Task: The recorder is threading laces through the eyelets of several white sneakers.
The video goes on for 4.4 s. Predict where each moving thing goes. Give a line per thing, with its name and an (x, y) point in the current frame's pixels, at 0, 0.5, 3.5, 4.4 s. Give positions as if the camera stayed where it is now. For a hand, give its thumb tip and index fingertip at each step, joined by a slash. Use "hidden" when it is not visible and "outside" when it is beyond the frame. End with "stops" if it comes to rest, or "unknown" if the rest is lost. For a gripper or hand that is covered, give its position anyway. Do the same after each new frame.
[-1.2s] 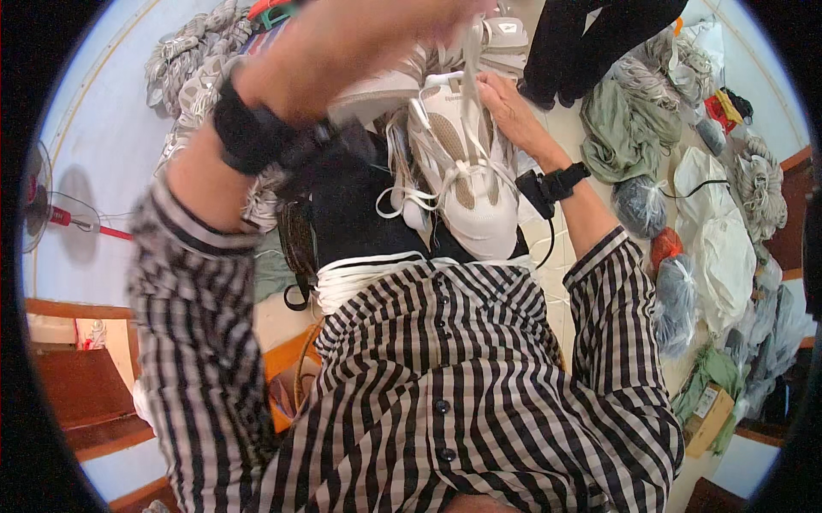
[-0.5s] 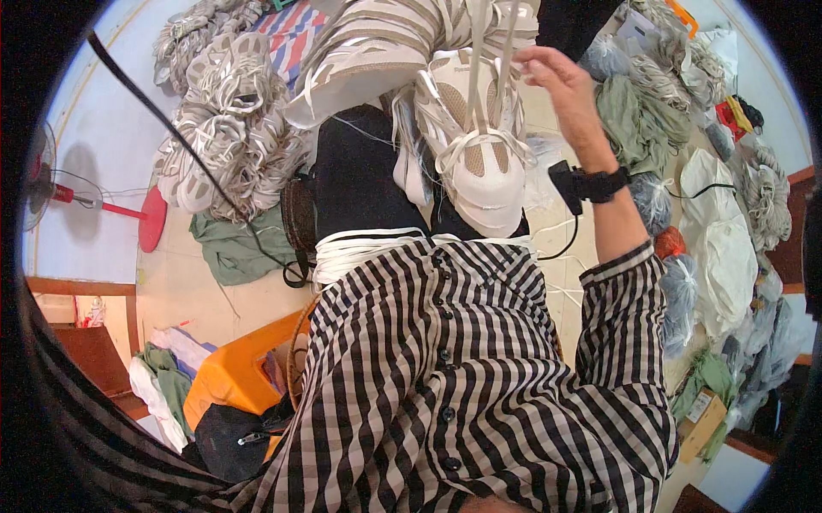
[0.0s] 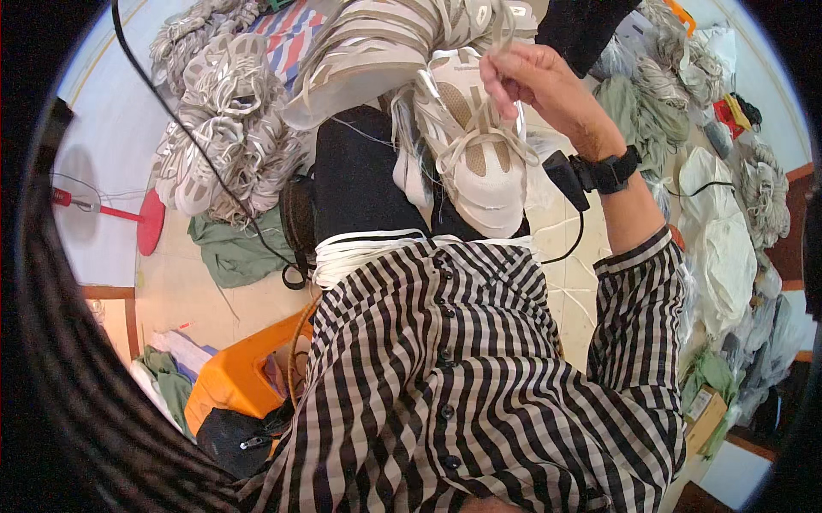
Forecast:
flat white shoelace: (489, 103) (438, 65) (472, 111) (465, 125)
left hand: outside (510, 201)/(525, 183) (264, 53)/(280, 57) (384, 204)/(394, 188)
right hand: (492, 57)/(478, 80) (462, 45)/(458, 68) unknown

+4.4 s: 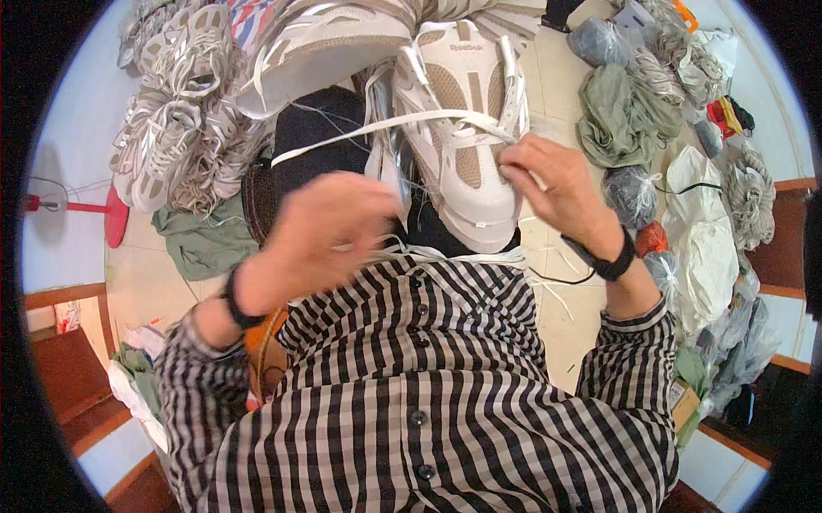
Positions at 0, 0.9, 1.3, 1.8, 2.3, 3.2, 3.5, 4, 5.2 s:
flat white shoelace: (456, 117) (484, 114) (485, 118) (473, 122) (475, 123) (476, 122) (473, 122) (471, 122) (466, 111)
left hand: (354, 213)/(366, 195) (477, 106)/(481, 92) (468, 142)/(479, 117) (478, 202)/(502, 182) (480, 204)/(504, 181) (482, 206)/(505, 182) (483, 209)/(501, 182) (413, 151)/(425, 133) (364, 87)/(372, 90)
right hand: (512, 168)/(510, 153) (587, 20)/(589, 11) (514, 140)/(504, 121) (505, 150)/(508, 138) (525, 150)/(513, 132) (526, 139)/(517, 121) (519, 145)/(512, 131) (514, 142)/(520, 150) (507, 115)/(506, 94)

